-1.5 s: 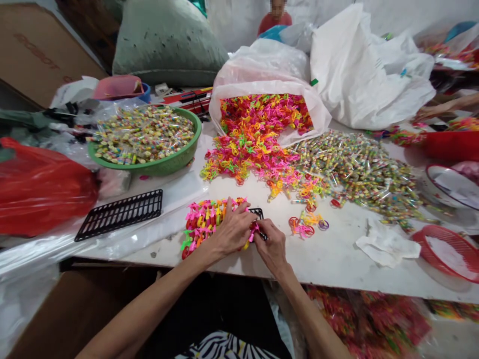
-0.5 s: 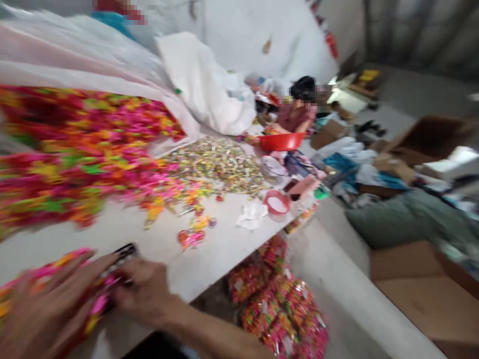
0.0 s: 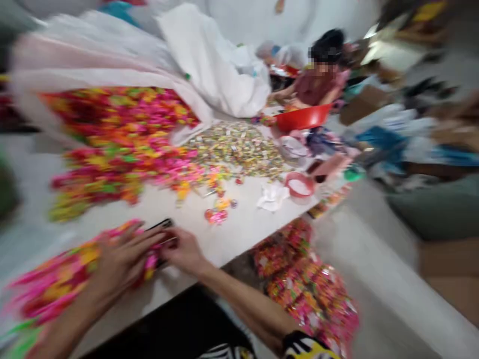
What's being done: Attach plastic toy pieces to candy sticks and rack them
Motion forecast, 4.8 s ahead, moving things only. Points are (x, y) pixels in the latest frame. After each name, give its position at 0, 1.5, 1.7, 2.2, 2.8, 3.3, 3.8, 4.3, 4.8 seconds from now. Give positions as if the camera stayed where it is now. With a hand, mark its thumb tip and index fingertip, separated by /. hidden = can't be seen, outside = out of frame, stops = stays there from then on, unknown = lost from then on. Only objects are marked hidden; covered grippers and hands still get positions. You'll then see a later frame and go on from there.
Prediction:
pink toy bicycle candy stick with red wheels: (216, 216) (204, 220) (191, 217) (166, 228) (154, 239) hidden hidden hidden hidden
orange and pink toy bicycle candy stick: hidden hidden hidden hidden hidden hidden (177, 201) (183, 233) (161, 252)
left hand: (141, 253)/(159, 243) (145, 241)/(148, 223) (148, 242)/(150, 223) (144, 249)/(141, 221) (149, 254)/(141, 221) (148, 257)/(147, 226) (140, 251)/(150, 232) (142, 250)/(154, 230) (142, 249)/(153, 228)
right hand: (159, 253)/(156, 235) (209, 210)/(207, 212) (205, 210)/(201, 212) (175, 233)/(175, 232) (151, 236)/(150, 239) (167, 222)/(162, 220) (180, 219)/(185, 219) (169, 244)/(174, 239) (158, 255)/(160, 260)

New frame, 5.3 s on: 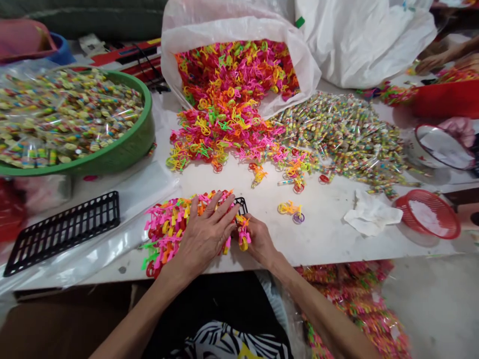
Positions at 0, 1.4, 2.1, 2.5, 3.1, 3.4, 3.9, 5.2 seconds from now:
yellow and pink toy bicycle candy stick with red wheels: hidden (280, 209) (256, 203) (236, 210) hidden hidden hidden hidden
orange toy bicycle candy stick with yellow wheels: hidden hidden (303, 165) (303, 165) (279, 203) (264, 229) (251, 236) hidden
right hand: (237, 231)/(241, 240) (293, 218)/(289, 211) (243, 212)/(247, 210) (235, 212)/(231, 210) unknown

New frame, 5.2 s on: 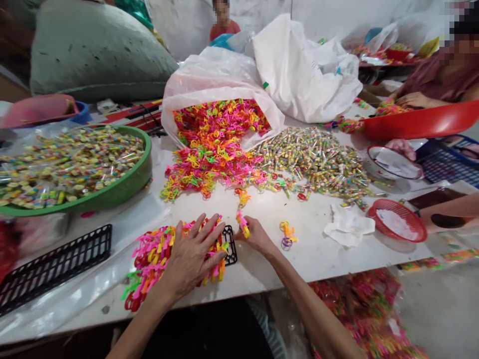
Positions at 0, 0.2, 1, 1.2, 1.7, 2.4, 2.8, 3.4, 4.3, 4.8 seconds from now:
green toy bicycle candy stick with red wheels: (290, 186) (290, 186) (281, 186) (281, 193) (238, 245) (229, 262) stops
pink toy bicycle candy stick with green wheels: hidden hidden hidden hidden hidden (268, 181) (257, 213) (245, 225) hidden hidden
pink toy bicycle candy stick with red and lime wheels: hidden hidden hidden hidden hidden hidden hidden hidden (246, 176) (246, 223)
left hand: (222, 250)/(226, 225) (222, 250)/(226, 224) (223, 244)/(227, 220) (223, 244)/(227, 220) (219, 240)/(226, 220) (221, 242)/(227, 220) (222, 247)/(229, 225) (221, 248)/(228, 226) (220, 244)/(227, 223) (221, 244)/(228, 222)
right hand: (236, 236)/(240, 231) (229, 232)/(231, 230) (290, 191)/(289, 189) (285, 202)/(283, 200) (231, 251)/(232, 251) (276, 190)/(272, 187) (258, 226)/(259, 225) (233, 229)/(236, 229) (251, 186)/(247, 181) (256, 233)/(253, 230)

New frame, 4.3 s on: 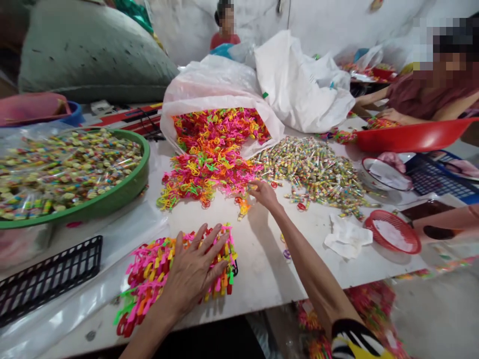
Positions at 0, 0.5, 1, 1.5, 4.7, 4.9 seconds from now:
black plastic rack filled with colorful toys: (178, 272) (178, 272) (178, 272) (186, 270) (236, 283) (236, 283)
green toy bicycle candy stick with red wheels: (231, 278) (231, 278) (231, 278) (230, 274) (270, 335) (270, 335)
pink toy bicycle candy stick with red and lime wheels: (247, 185) (247, 235) (246, 258) (238, 263) hidden hidden
small white paper label: hidden hidden hidden hidden (418, 246) (317, 233)
right hand: (251, 196)/(247, 191) (258, 245)/(255, 242) (241, 265)/(241, 260) (241, 273)/(232, 270) (411, 222)/(405, 231) (324, 239)/(322, 242)

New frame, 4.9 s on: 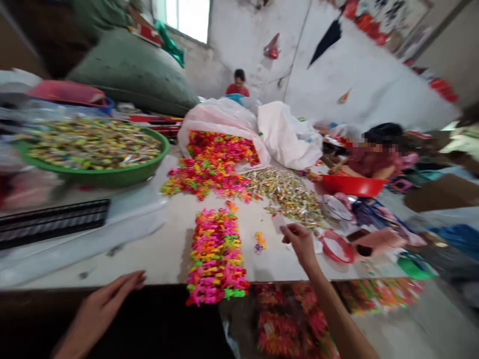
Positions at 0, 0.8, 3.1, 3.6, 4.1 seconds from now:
small white paper label: (279, 223) hidden hidden hidden (219, 241)
clear plastic packaging bag: (90, 244) (49, 253) hidden hidden (216, 152)
left hand: (139, 282)/(145, 276) (93, 260)/(106, 249) unknown
right hand: (283, 226)/(282, 231) (206, 235)/(221, 242) unknown

